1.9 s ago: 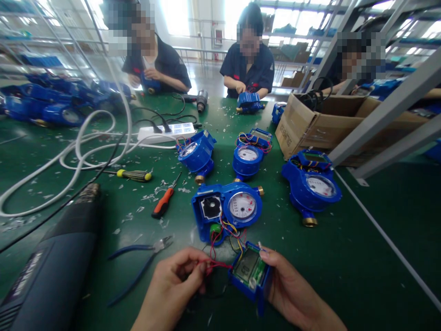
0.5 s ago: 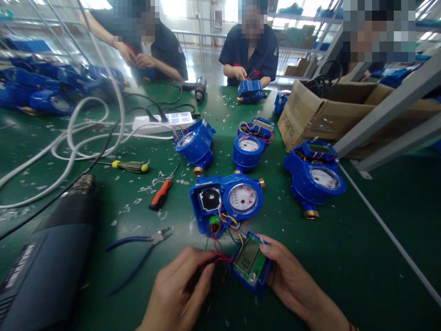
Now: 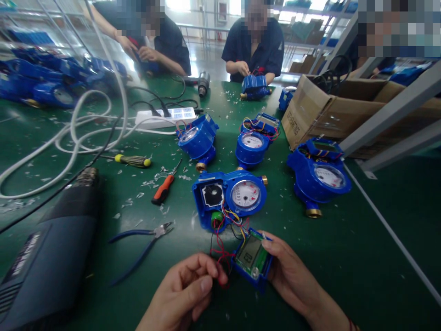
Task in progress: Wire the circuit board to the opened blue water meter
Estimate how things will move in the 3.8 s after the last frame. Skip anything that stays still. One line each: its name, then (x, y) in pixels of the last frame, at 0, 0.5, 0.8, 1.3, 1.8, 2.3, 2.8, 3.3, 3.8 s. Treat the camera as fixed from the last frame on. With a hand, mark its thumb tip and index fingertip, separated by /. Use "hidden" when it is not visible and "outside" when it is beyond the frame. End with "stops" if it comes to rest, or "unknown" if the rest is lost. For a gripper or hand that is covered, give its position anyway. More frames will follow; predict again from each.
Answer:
left hand: (217, 273)/(217, 273) (217, 267)/(221, 273) (220, 271)/(220, 276) (222, 266)/(219, 275) (216, 265)/(214, 269) (217, 264)/(214, 273) (215, 264)/(215, 269) (213, 263)/(218, 270) (207, 268)/(205, 253)

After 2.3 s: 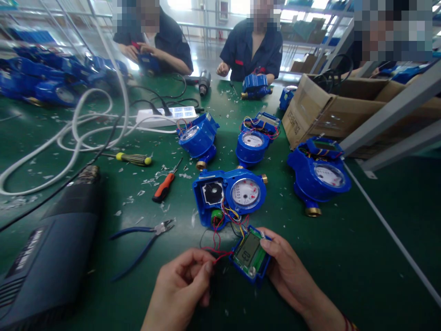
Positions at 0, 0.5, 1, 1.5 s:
left hand: (217, 261)/(214, 270) (215, 261)/(215, 266) (212, 259)/(218, 267) (207, 265)/(205, 250)

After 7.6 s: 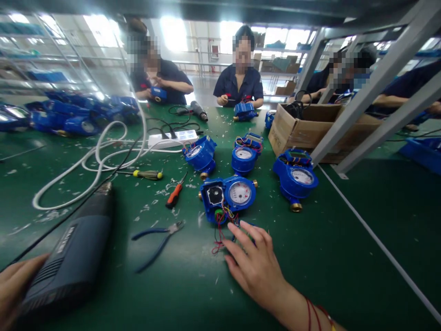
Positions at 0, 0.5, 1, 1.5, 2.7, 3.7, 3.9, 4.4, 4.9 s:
LCD circuit board in blue housing: (243, 241) (231, 240) (233, 241) (234, 240) (235, 240) (238, 238) (238, 237) (240, 237) (253, 232)
thin colored wires: (218, 243) (219, 244) (222, 250) (222, 246) (222, 247) (221, 245) (221, 244) (221, 247) (229, 236)
right hand: (232, 257)/(225, 245) (224, 246)/(220, 248) (225, 249)/(221, 251) (226, 246)/(223, 248) (225, 245)/(223, 248) (231, 240)/(227, 244) (232, 240)/(230, 241) (236, 265)/(254, 218) (257, 253)/(263, 218)

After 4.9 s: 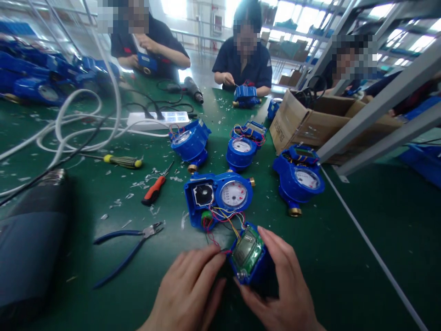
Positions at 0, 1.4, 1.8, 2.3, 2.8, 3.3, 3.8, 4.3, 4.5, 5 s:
LCD circuit board in blue housing: (248, 255) (235, 256) (226, 255) stops
thin colored wires: (217, 244) (212, 229) (209, 222) (211, 220) (213, 217) (217, 218) (222, 222) (220, 223) stops
left hand: (215, 279)/(224, 262) (202, 214)/(201, 217) (206, 216)/(203, 217) (209, 220)/(211, 222) (200, 217)/(203, 199) (202, 220)/(208, 215) (215, 213)/(220, 205) (212, 217)/(216, 216) (210, 218)/(212, 222) (216, 222)/(216, 229)
right hand: (250, 274)/(262, 234) (248, 277)/(241, 250) (232, 290)/(230, 247) (209, 234)/(214, 223) (237, 222)/(235, 228) (240, 218)/(235, 224) (236, 231)/(230, 229) (230, 230)/(226, 231) (230, 229)/(226, 233) (222, 234)/(217, 233)

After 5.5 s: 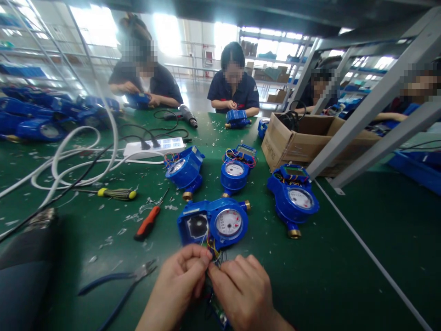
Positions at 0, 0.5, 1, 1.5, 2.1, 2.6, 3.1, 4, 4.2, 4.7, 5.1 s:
LCD circuit board in blue housing: (219, 307) (219, 307) (219, 307) (219, 307) (219, 307) (219, 307) (219, 307) (219, 307) (225, 288) (225, 292) (225, 292)
thin colored wires: (213, 256) (213, 253) (207, 246) (207, 245) (209, 250) (205, 250) (202, 252) (209, 255) (209, 254) (211, 252) (205, 246)
left hand: (212, 249)/(212, 259) (214, 253)/(213, 259) (210, 258)/(213, 256) (210, 259)/(213, 261) (206, 254)/(207, 263) (201, 247)/(202, 260) (201, 247)/(202, 262) (199, 245)/(200, 256) (198, 246)/(198, 256) (202, 251)/(202, 250) (202, 250)/(203, 246)
right hand: (217, 272)/(210, 269) (219, 261)/(212, 259) (214, 251)/(207, 249) (217, 245)/(211, 248) (230, 234)/(228, 239) (211, 243)/(202, 237) (204, 246)/(205, 247) (234, 255)/(233, 263) (220, 313)/(236, 254) (227, 256)/(219, 249) (209, 242)/(203, 240)

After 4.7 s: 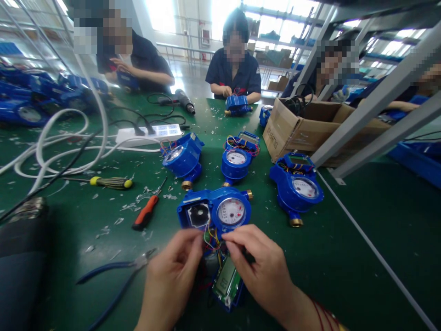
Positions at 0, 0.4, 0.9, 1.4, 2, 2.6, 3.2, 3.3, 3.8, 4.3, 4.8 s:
thin colored wires: (214, 242) (207, 235) (208, 236) (209, 235) (209, 235) (209, 236) (209, 236) (209, 236) (210, 238) (208, 239) (206, 238)
right hand: (232, 246)/(223, 239) (212, 232)/(205, 230) (212, 232)/(206, 230) (216, 229)/(210, 232) (214, 233)/(208, 234) (212, 235)/(209, 237) (213, 234)/(209, 236) (213, 235)/(210, 236) (218, 230)/(214, 234) (215, 234)/(210, 231) (212, 232)/(205, 231)

